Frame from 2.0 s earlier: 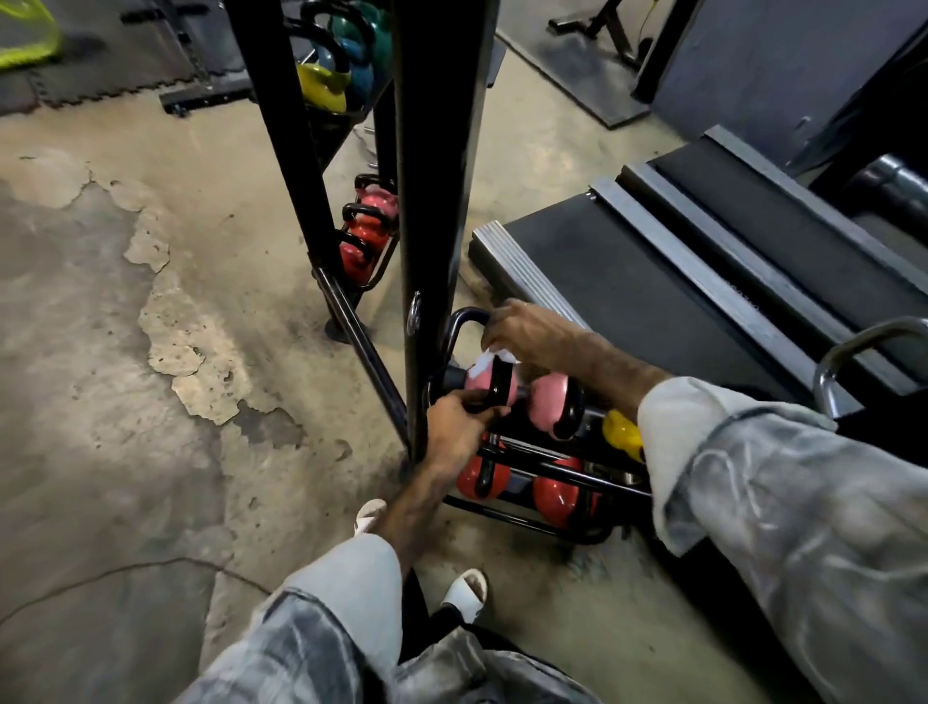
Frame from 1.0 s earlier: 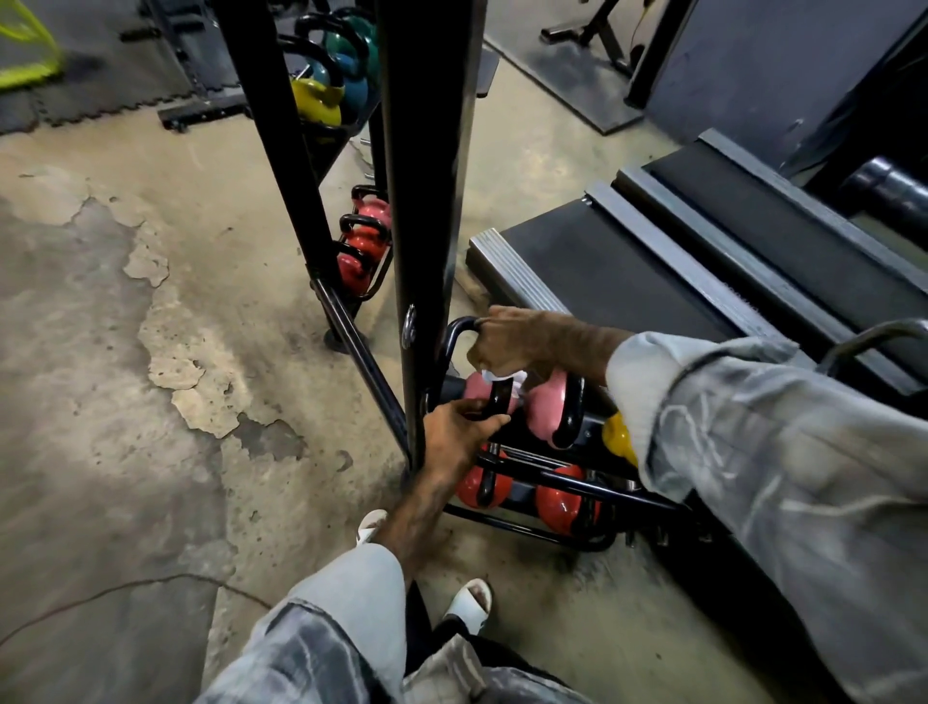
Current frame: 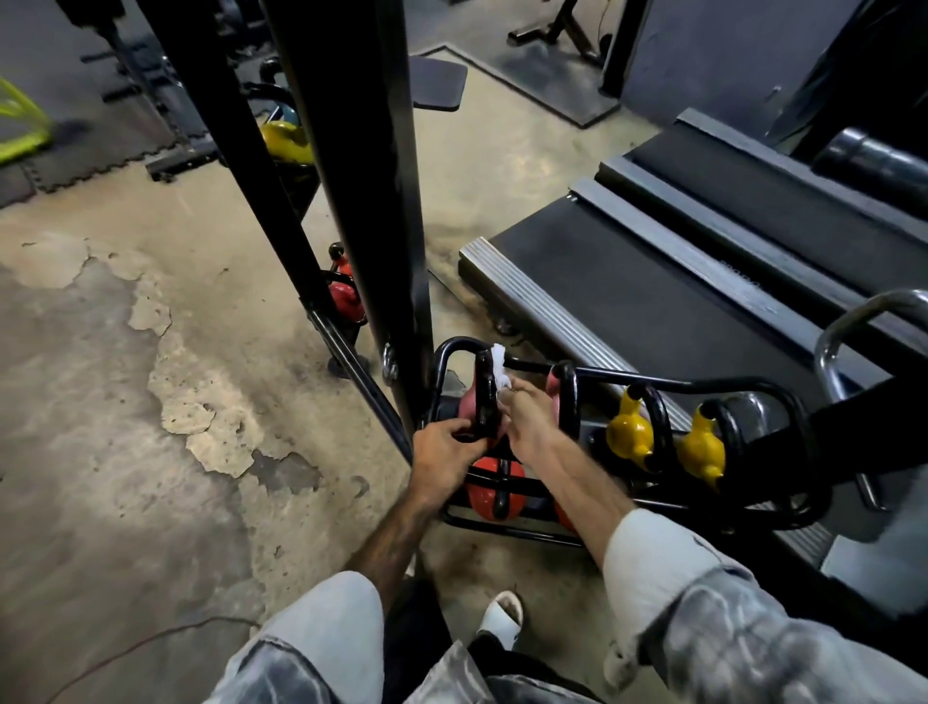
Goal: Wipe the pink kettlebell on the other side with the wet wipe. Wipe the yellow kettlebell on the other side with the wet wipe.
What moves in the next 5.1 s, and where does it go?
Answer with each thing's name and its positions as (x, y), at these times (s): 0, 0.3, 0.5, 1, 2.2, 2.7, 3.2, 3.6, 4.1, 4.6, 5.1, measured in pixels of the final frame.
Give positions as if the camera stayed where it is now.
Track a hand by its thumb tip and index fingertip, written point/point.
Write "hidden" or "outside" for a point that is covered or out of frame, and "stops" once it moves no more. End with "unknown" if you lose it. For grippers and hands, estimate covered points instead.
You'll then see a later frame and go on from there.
white wet wipe: (499, 367) (502, 362) (497, 354) (479, 343) (505, 345) (513, 346) (471, 356) (505, 360) (557, 367) (585, 419) (577, 440)
left hand: (503, 436)/(489, 436) (500, 439)/(487, 434) (504, 434)/(488, 430) (493, 408)/(493, 372) (497, 401)/(500, 370) (495, 403)/(497, 373) (477, 402)/(489, 379) (489, 396)/(496, 373) (501, 398)/(493, 378) (559, 399)/(578, 378) (573, 395)/(575, 384)
right hand: (500, 401)/(493, 388) (499, 394)/(497, 385) (502, 381)/(495, 369) (494, 351)/(476, 352) (497, 360)/(492, 359) (503, 374)/(501, 357) (506, 351)/(478, 351) (497, 346)/(474, 358) (562, 382)/(558, 360) (592, 437)/(594, 423) (581, 464)/(584, 445)

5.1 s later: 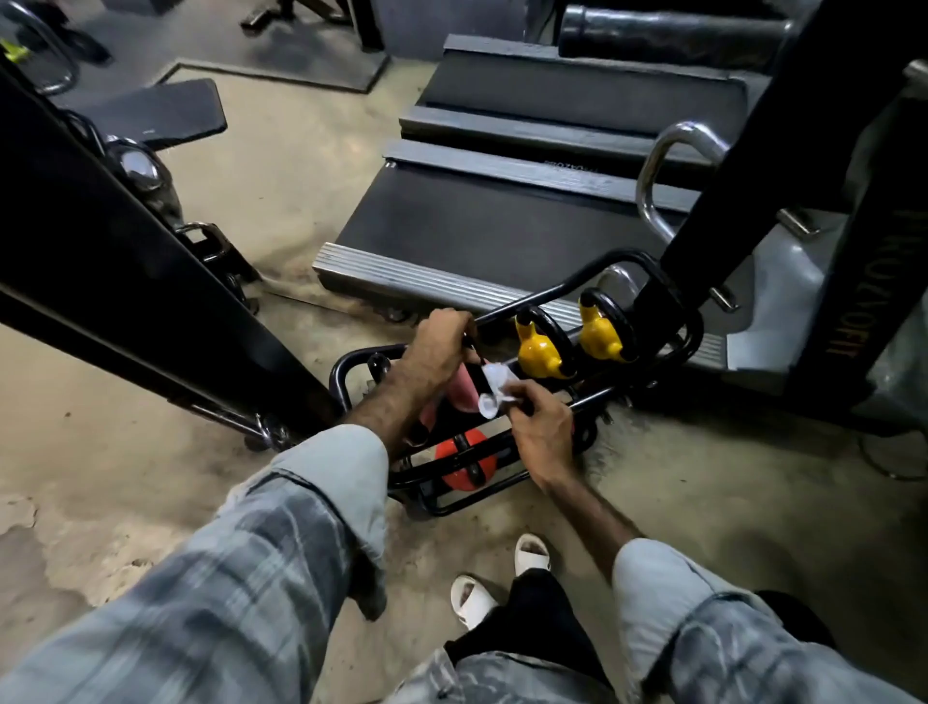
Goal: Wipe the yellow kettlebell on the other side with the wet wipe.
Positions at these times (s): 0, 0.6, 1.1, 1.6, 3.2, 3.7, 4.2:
white wet wipe: (494, 389) (483, 353) (505, 384) (496, 395) (475, 393) (481, 346) (481, 343)
right hand: (509, 407)/(502, 390) (485, 360)/(480, 364) (504, 391)/(503, 393) (502, 395)/(496, 382) (504, 416)/(476, 401) (480, 350)/(475, 354) (476, 356)/(475, 358)

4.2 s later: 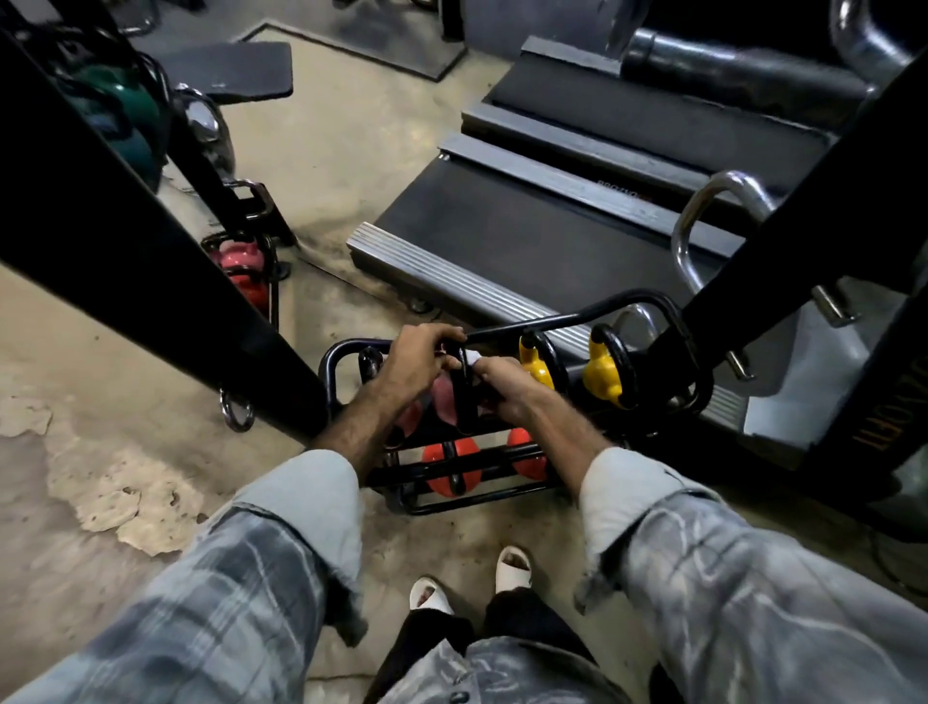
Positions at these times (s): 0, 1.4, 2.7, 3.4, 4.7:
white wet wipe: (473, 357) (444, 358) (459, 328) (455, 326) (559, 368)
left hand: (450, 366)/(461, 338) (478, 382)/(462, 386) (470, 392)/(449, 334) (471, 392)/(454, 336) (550, 342)/(551, 334)
right hand: (465, 369)/(462, 371) (449, 335)/(446, 347) (463, 354)/(458, 331) (465, 345)/(462, 337) (568, 378)/(565, 372)

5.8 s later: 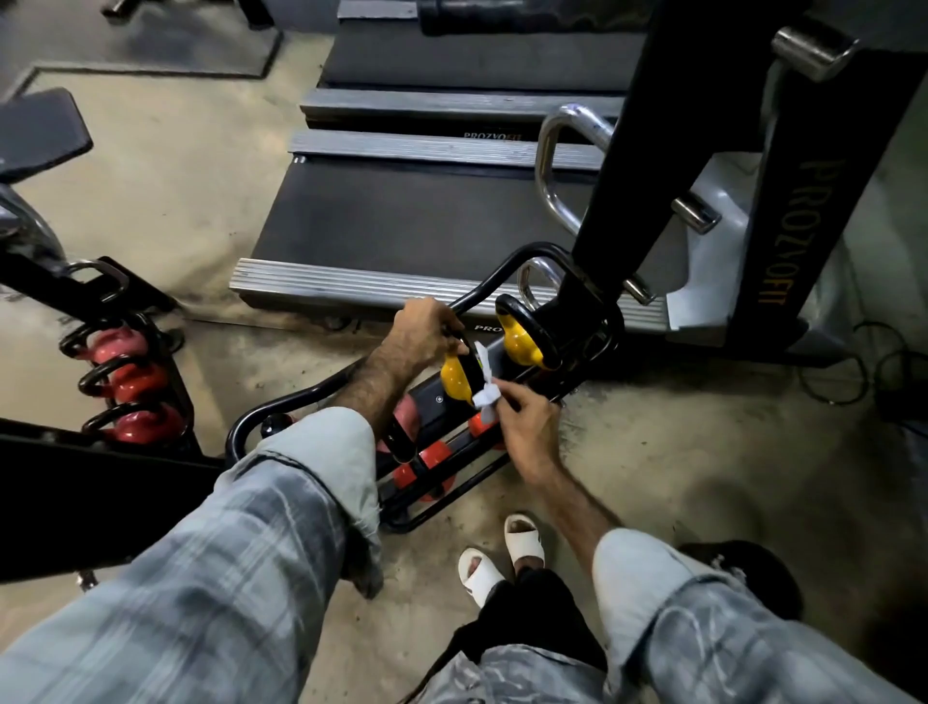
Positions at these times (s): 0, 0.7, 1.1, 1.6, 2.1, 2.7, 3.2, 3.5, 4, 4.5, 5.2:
white wet wipe: (486, 388) (461, 374) (462, 386) (493, 381) (474, 363) (476, 339) (436, 345) (468, 375) (467, 370) (447, 364) (456, 316)
left hand: (467, 353)/(462, 332) (462, 348)/(455, 329) (460, 349)/(452, 331) (464, 349)/(454, 330) (462, 347)/(454, 330) (465, 348)/(457, 332) (477, 394)/(472, 377) (505, 374)/(488, 382) (494, 375)/(482, 387) (504, 379)/(488, 389) (478, 368)/(472, 343)
right hand: (495, 391)/(493, 377) (467, 386)/(464, 369) (483, 389)/(475, 384) (505, 380)/(499, 373) (475, 364)/(472, 370) (473, 348)/(468, 354) (451, 348)/(450, 342) (476, 367)/(477, 363) (463, 368)/(458, 368) (440, 346)/(438, 351) (457, 330)/(454, 325)

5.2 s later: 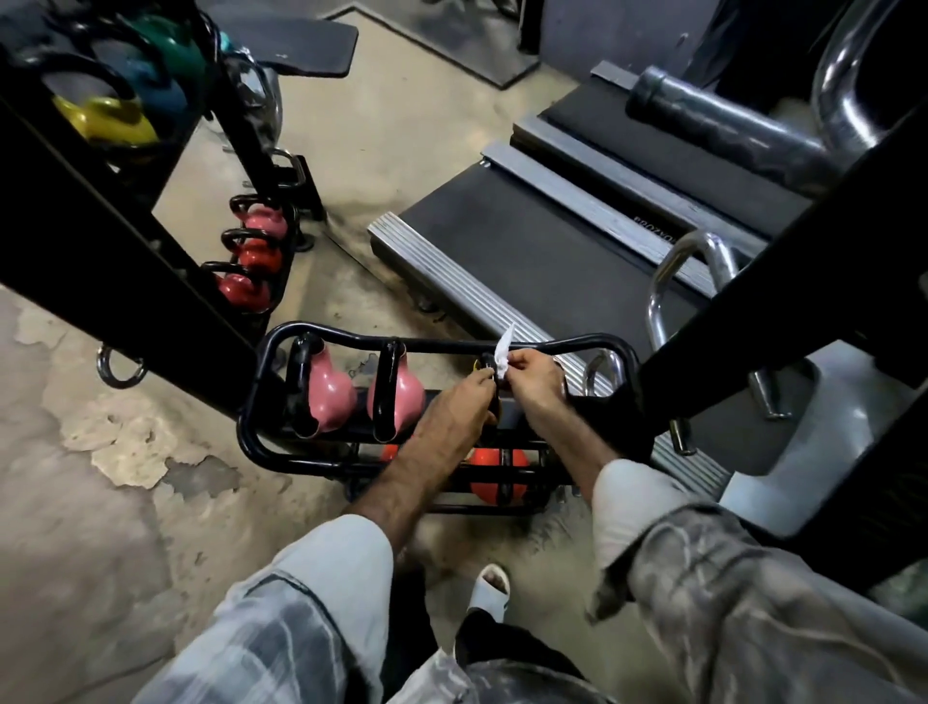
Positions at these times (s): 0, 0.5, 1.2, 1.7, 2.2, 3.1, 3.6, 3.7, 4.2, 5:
white wet wipe: (503, 353) (504, 353) (479, 344) (477, 352) (475, 360) (582, 382) (574, 435) (576, 426) (570, 421) (543, 425)
left hand: (487, 405)/(498, 382) (490, 403)/(497, 380) (479, 404)/(491, 388) (480, 396)/(482, 390) (479, 404)/(479, 398) (502, 395)/(501, 366) (553, 388)/(569, 387) (559, 388)/(567, 386) stops

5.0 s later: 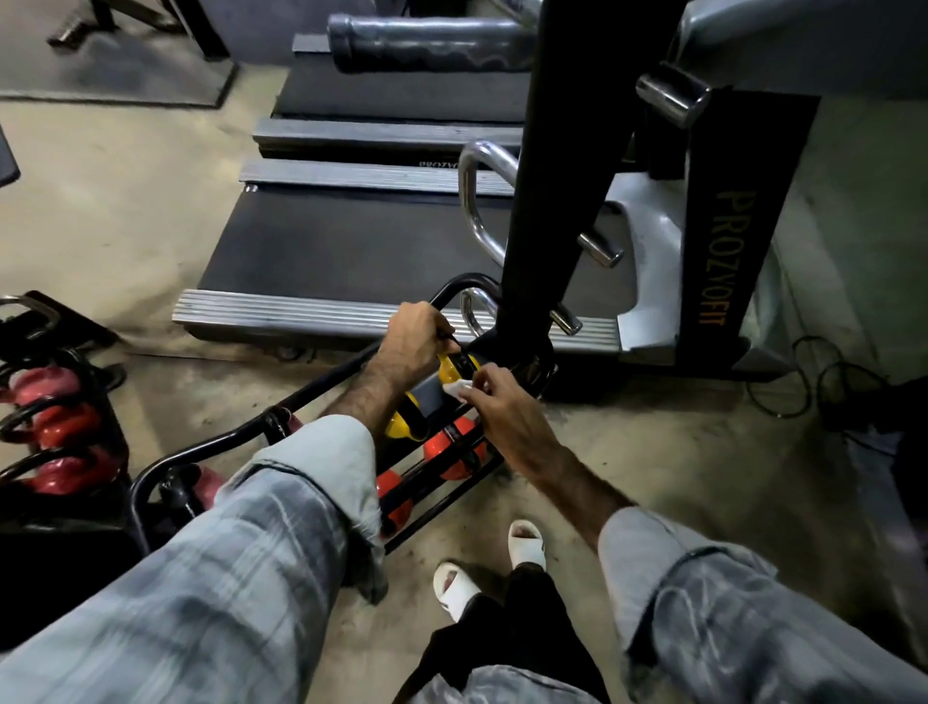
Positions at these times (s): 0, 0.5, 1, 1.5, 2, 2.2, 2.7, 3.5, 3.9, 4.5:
white wet wipe: (458, 389) (448, 381) (458, 340) (439, 335) (455, 372) (446, 356) (440, 354) (429, 349) (421, 330) (421, 326)
left hand: (454, 351)/(452, 339) (459, 353)/(453, 340) (455, 346)/(454, 332) (452, 348)/(438, 322) (494, 381)/(482, 389) (496, 372)/(481, 383) (494, 375)/(479, 397) (497, 386)/(473, 377) (478, 376)/(456, 344) (483, 369)/(460, 348)
right hand: (473, 401)/(461, 384) (473, 389)/(463, 378) (452, 343)/(448, 344) (450, 338)/(446, 332) (464, 364)/(452, 365) (442, 336)/(436, 341) (430, 353)/(429, 356) (457, 332)/(440, 336) (447, 331)/(429, 324) (441, 338)/(432, 337)

